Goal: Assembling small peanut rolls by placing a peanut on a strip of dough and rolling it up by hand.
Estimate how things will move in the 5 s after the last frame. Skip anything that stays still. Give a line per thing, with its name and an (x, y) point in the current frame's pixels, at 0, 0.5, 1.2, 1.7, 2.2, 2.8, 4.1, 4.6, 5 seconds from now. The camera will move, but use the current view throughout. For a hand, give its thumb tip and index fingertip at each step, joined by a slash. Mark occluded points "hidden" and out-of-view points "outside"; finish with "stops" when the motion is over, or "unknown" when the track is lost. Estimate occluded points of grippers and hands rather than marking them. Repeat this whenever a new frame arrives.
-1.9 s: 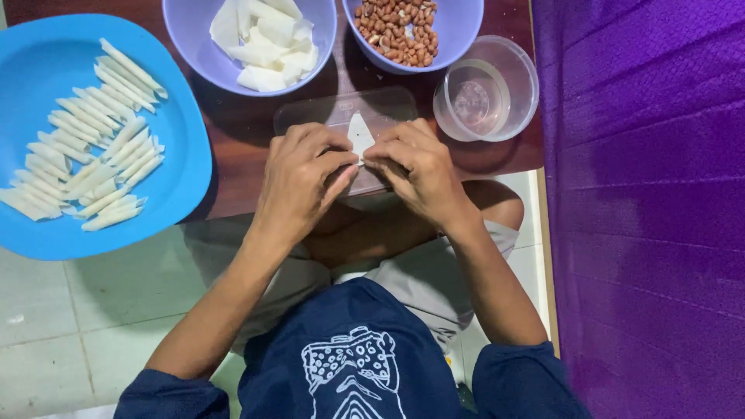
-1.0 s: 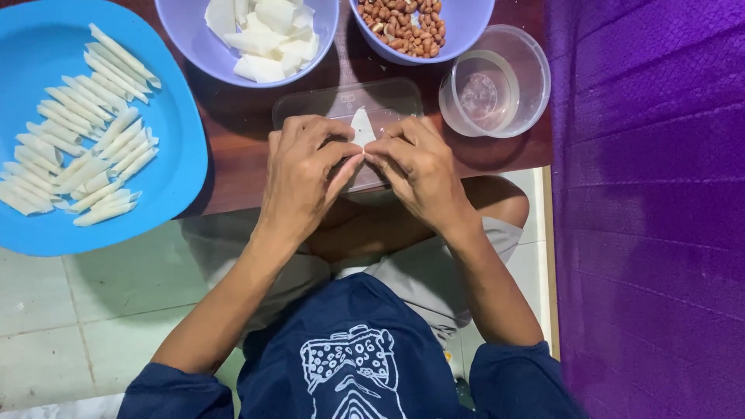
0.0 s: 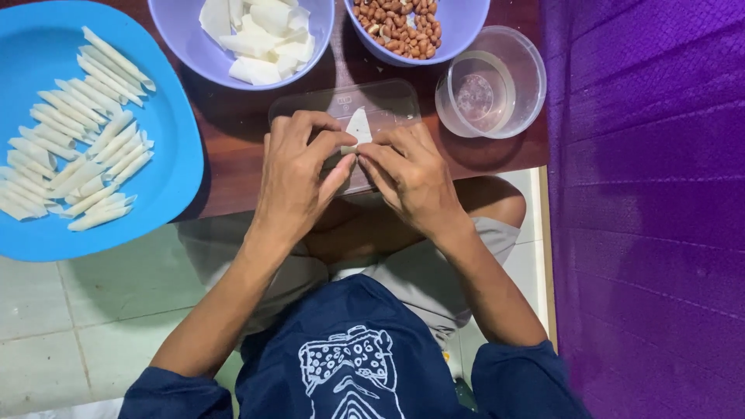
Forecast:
white dough wrapper for a peanut roll: (357, 133) (359, 127) (360, 128) (361, 128) (363, 130) (363, 130) (372, 160) (373, 163) (370, 173)
left hand: (353, 155)/(353, 145) (353, 152)/(350, 149) (352, 149)/(345, 147) (352, 147)/(346, 148) (352, 146)/(346, 147) (353, 146)/(348, 142) (377, 170)/(369, 158) (378, 177)/(373, 158) (377, 182)/(371, 170)
right hand: (363, 155)/(360, 152) (362, 146)/(361, 144) (359, 147)/(359, 144) (360, 147)/(361, 144) (360, 144)/(362, 144) (360, 147)/(359, 145) (382, 167)/(366, 169) (382, 170)/(359, 177) (375, 181)/(366, 177)

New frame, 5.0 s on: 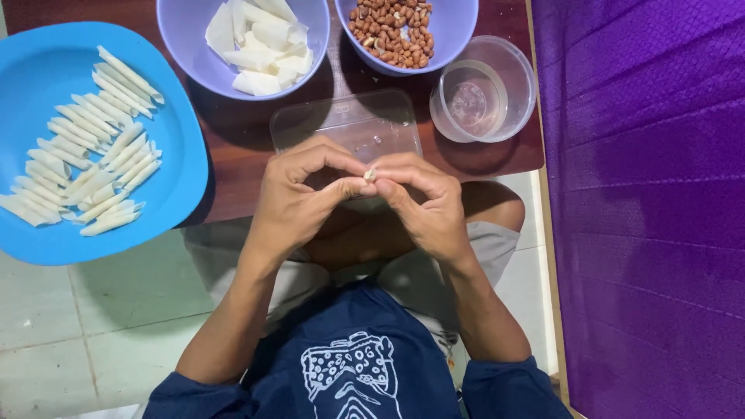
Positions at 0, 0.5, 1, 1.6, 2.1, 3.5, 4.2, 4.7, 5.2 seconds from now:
white dough wrapper for a peanut roll: (370, 176) (375, 186) (366, 167) (387, 167) (432, 157) (434, 165) stops
left hand: (377, 184)/(371, 172) (362, 175)/(369, 174) (370, 177)/(368, 167) (393, 176)/(388, 172) (444, 161)/(438, 159) (434, 170)/(434, 177) (429, 173)/(428, 177) (429, 177)/(431, 179) (444, 176)/(435, 169)
right hand: (375, 183)/(367, 180) (376, 182)/(363, 190) (385, 168)/(369, 165) (408, 166)/(393, 177) (504, 133)/(469, 133) (440, 161)/(447, 163) (449, 163)/(453, 162) (439, 166)/(445, 168) (444, 184)/(471, 145)

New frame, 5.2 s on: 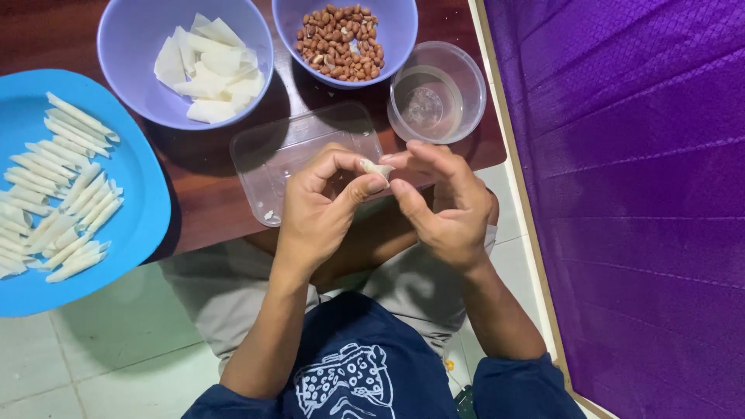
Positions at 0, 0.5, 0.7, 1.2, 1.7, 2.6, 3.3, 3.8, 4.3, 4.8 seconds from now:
white dough wrapper for a peanut roll: (376, 170) (367, 170) (367, 179) (362, 195) (341, 204) (78, 238) (70, 243) (81, 245) (91, 247) (91, 247)
left hand: (390, 178)/(381, 173) (384, 178)/(372, 172) (389, 188)/(366, 157) (377, 200)/(365, 188) (345, 212)/(335, 198) (5, 275)/outside (12, 276)/outside (48, 235)/(39, 222) (158, 167)/(153, 152) (203, 185)/(146, 126)
right hand: (390, 186)/(408, 145) (388, 191)/(419, 147) (384, 198)/(413, 153) (385, 203)/(415, 155) (339, 215)/(341, 194) (57, 237)/outside (59, 246)/outside (111, 159)/(63, 134) (170, 81)/(133, 60) (212, 143)/(201, 79)

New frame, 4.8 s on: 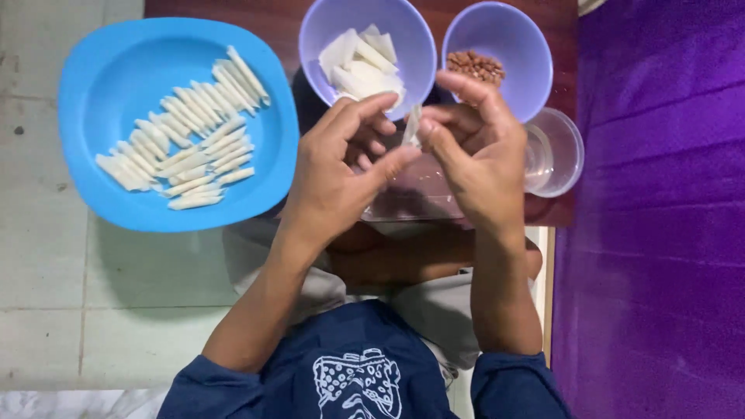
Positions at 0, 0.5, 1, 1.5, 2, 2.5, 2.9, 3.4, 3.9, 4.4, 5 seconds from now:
white dough wrapper for a peanut roll: (412, 127) (435, 177) (435, 173) (444, 188) (439, 197) (435, 200) (431, 207) (416, 204) (418, 230) (433, 228) (464, 187)
left hand: (412, 161)/(400, 99) (443, 172)/(446, 169) (451, 178)/(453, 178) (448, 193)/(450, 159) (445, 198)/(450, 189) (429, 195)/(432, 189) (435, 210)/(431, 178) (419, 200)/(416, 172) (420, 225)/(430, 211) (434, 228)/(441, 215) (454, 251)/(454, 226)
right hand: (422, 129)/(442, 77) (452, 170)/(477, 132) (455, 185)/(485, 148) (452, 200)/(503, 159) (460, 198)/(500, 168) (462, 191)/(486, 162) (455, 224)/(495, 185) (436, 215)/(479, 170) (430, 230)/(459, 189) (446, 228)/(475, 195) (483, 194)/(511, 171)

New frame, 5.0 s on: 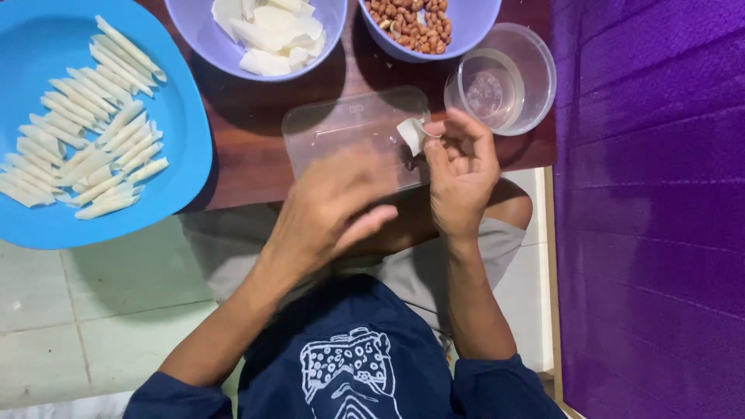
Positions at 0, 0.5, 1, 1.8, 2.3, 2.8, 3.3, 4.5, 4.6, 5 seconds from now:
white dough wrapper for a peanut roll: (411, 135) (408, 133) (376, 142) (362, 142) (359, 138) (359, 138) (359, 138) (364, 126) stops
left hand: (395, 214)/(392, 185) (397, 203)/(412, 188) (360, 178)/(355, 151) (358, 169)/(355, 152) (363, 88)/(388, 77) (368, 36)/(381, 21) (376, 31)/(384, 24) (360, 154)/(358, 149) (360, 152)/(358, 149) (361, 147)/(356, 148)
right hand: (427, 140)/(452, 107) (424, 138)/(444, 108) (389, 136)/(410, 104) (368, 146)/(371, 122) (439, 37)/(426, 15) (405, 10)/outside (428, 15)/(420, 2) (371, 152)/(364, 149) stops

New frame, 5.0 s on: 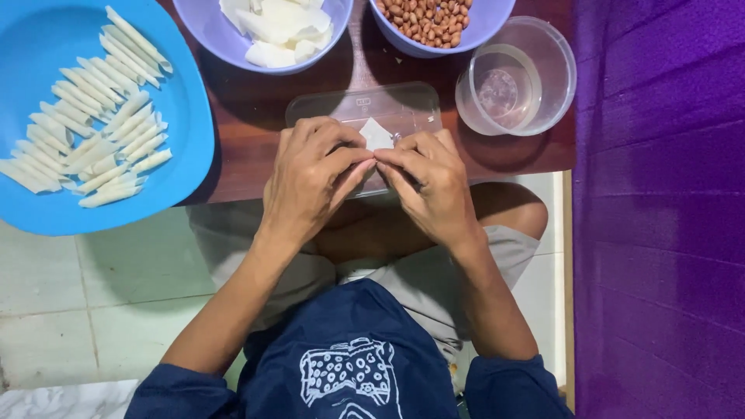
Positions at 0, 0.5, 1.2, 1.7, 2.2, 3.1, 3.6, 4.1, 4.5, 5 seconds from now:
left hand: (372, 159)/(367, 159) (371, 159)/(369, 158) (370, 156)/(368, 148) (370, 157)/(367, 156) (370, 151)/(367, 153) (370, 152)/(367, 151) (367, 147)/(365, 146) (368, 147)/(367, 143) (366, 145)/(363, 142) (358, 148)/(374, 132)
right hand: (381, 163)/(373, 156) (378, 161)/(374, 156) (380, 160)/(377, 155) (378, 159)/(377, 153) (379, 154)/(376, 151) (378, 153)/(376, 147) (374, 149)/(374, 145) (374, 145)/(375, 142) (373, 142)/(373, 142) (395, 149)/(385, 155)

